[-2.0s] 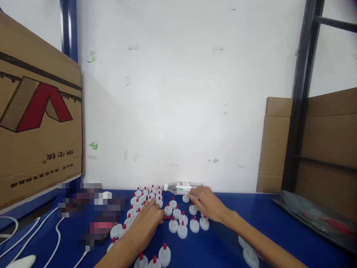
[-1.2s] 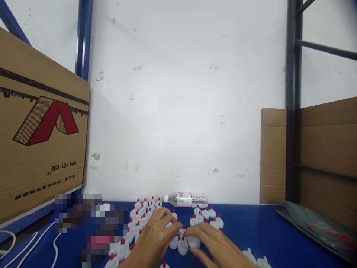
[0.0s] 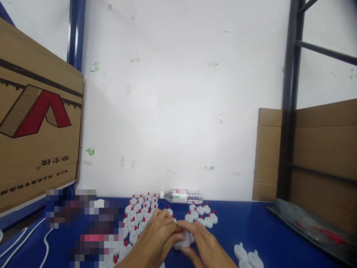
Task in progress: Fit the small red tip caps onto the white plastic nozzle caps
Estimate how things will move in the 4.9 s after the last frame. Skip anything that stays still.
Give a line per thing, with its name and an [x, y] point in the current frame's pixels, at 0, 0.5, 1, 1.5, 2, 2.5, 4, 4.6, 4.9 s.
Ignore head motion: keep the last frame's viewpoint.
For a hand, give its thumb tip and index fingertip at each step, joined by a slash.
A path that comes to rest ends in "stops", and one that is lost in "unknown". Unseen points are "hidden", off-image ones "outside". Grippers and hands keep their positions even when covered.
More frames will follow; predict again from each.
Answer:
white plastic nozzle cap: [240, 252] [240, 252] [240, 252] [240, 252] [240, 252] [232, 248] [200, 253] [203, 257] [200, 253]
left hand: [183, 234]/[180, 242] [153, 217]/[156, 223] [157, 227]/[163, 232] [157, 228]/[164, 231] [160, 231]/[165, 233] [163, 232]/[164, 240] [190, 250]/[192, 251] [192, 248]/outside [180, 227]/[172, 247]
right hand: [190, 247]/[178, 226] [187, 217]/[180, 215] [190, 204]/[189, 208] [229, 233]/[233, 235] [231, 245]/[222, 244] [237, 249]/[221, 237] outside/[186, 237] outside/[184, 234] [198, 262]/[188, 252]

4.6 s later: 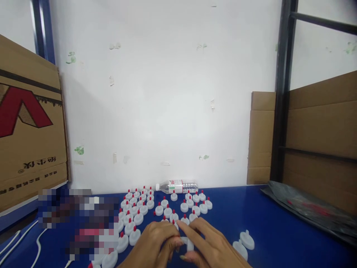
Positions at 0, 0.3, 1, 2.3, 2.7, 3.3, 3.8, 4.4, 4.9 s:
white plastic nozzle cap: [188, 243] [188, 239] [187, 259] stops
white plastic nozzle cap: [240, 250] [240, 250] [240, 250] [203, 207] [188, 230] [188, 233] [203, 209] hidden hidden
white plastic nozzle cap: [247, 240] [247, 240] [247, 240] [247, 240] [247, 240] [247, 240] [247, 240] [213, 241] [208, 239]
small red tip cap: [179, 239] [179, 239] [186, 251] [188, 247] stops
left hand: [181, 235]/[176, 259] [170, 217]/[163, 235] [152, 222]/[154, 224] [159, 209]/[165, 209] [174, 227]/[180, 230] [177, 227]/[179, 241] [159, 211]/[162, 215] [153, 210]/[155, 211] [149, 215]/[154, 220]
right hand: [184, 255]/[174, 223] [189, 247]/[179, 238] [184, 263]/[182, 255] [203, 212]/[195, 194] [191, 248]/[179, 217] [195, 236]/[179, 228] [207, 202]/[206, 200] [209, 245]/[208, 239] [207, 244]/[205, 238]

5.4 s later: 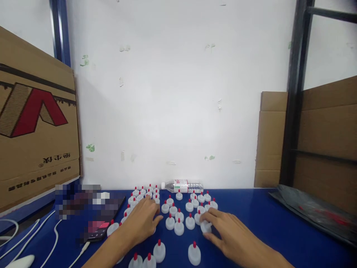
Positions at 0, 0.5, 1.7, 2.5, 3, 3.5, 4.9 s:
white plastic nozzle cap: [206, 226] [202, 223] [191, 232] [194, 229] [194, 232] [194, 233] [199, 250]
small red tip cap: hidden hidden [182, 221] [185, 228] [186, 229] [190, 233] hidden
left hand: [160, 215]/[158, 217] [156, 218]/[164, 215] [186, 220]/[186, 219] [189, 224]/[191, 224] [187, 227]/[188, 244] [184, 234]/[183, 242] [163, 254]/[167, 239]
right hand: [208, 233]/[200, 226] [205, 230]/[192, 219] [194, 241]/[188, 225] [196, 233]/[192, 219] [197, 243]/[190, 224] [198, 235]/[188, 231] [196, 246]/[196, 252]

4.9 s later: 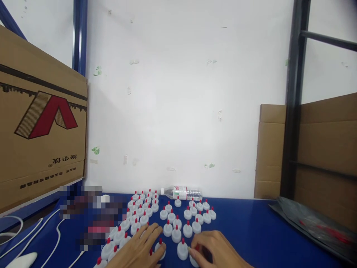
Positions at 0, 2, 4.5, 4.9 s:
bunch of red-tipped white nozzle caps: [156, 225] [163, 225] [163, 227] [167, 219]
right hand: [193, 254]/[193, 260] [190, 200]/[184, 203] outside [153, 255]/[153, 252]

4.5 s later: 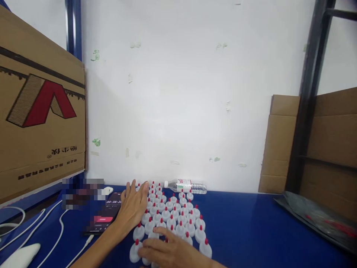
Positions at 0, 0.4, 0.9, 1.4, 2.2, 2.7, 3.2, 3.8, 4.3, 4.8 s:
bunch of red-tipped white nozzle caps: [169, 220] [173, 212] [175, 211] [175, 215] [173, 216] [173, 216] [171, 216] [169, 215] [176, 216] [172, 212]
left hand: [146, 188]/[144, 183] [148, 193]/[148, 188] [142, 185]/[142, 184] [145, 187]/[148, 183] [155, 177]/[155, 181] unknown
right hand: outside [159, 247]/[159, 244] [136, 260]/[138, 244] [209, 203]/[200, 197] [199, 212]/[191, 207] [200, 210]/[191, 208] [200, 209]/[190, 210] [205, 202]/[193, 205] [212, 195]/[199, 203] [209, 197]/[198, 206]

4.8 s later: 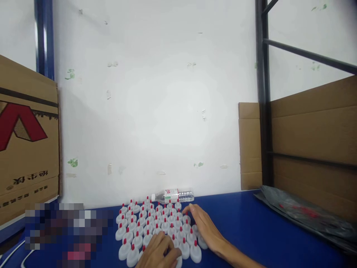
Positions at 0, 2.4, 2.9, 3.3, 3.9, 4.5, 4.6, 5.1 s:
white plastic nozzle cap: hidden hidden hidden hidden [194, 252] [175, 235] [187, 231] [211, 223]
right hand: [193, 205]/[185, 217] [202, 208]/[201, 209] [205, 208]/[203, 209] [199, 201]/[202, 203] [197, 253]/[192, 255] [184, 234]/[178, 239] [202, 198]/[199, 198] [207, 211]/[212, 218]

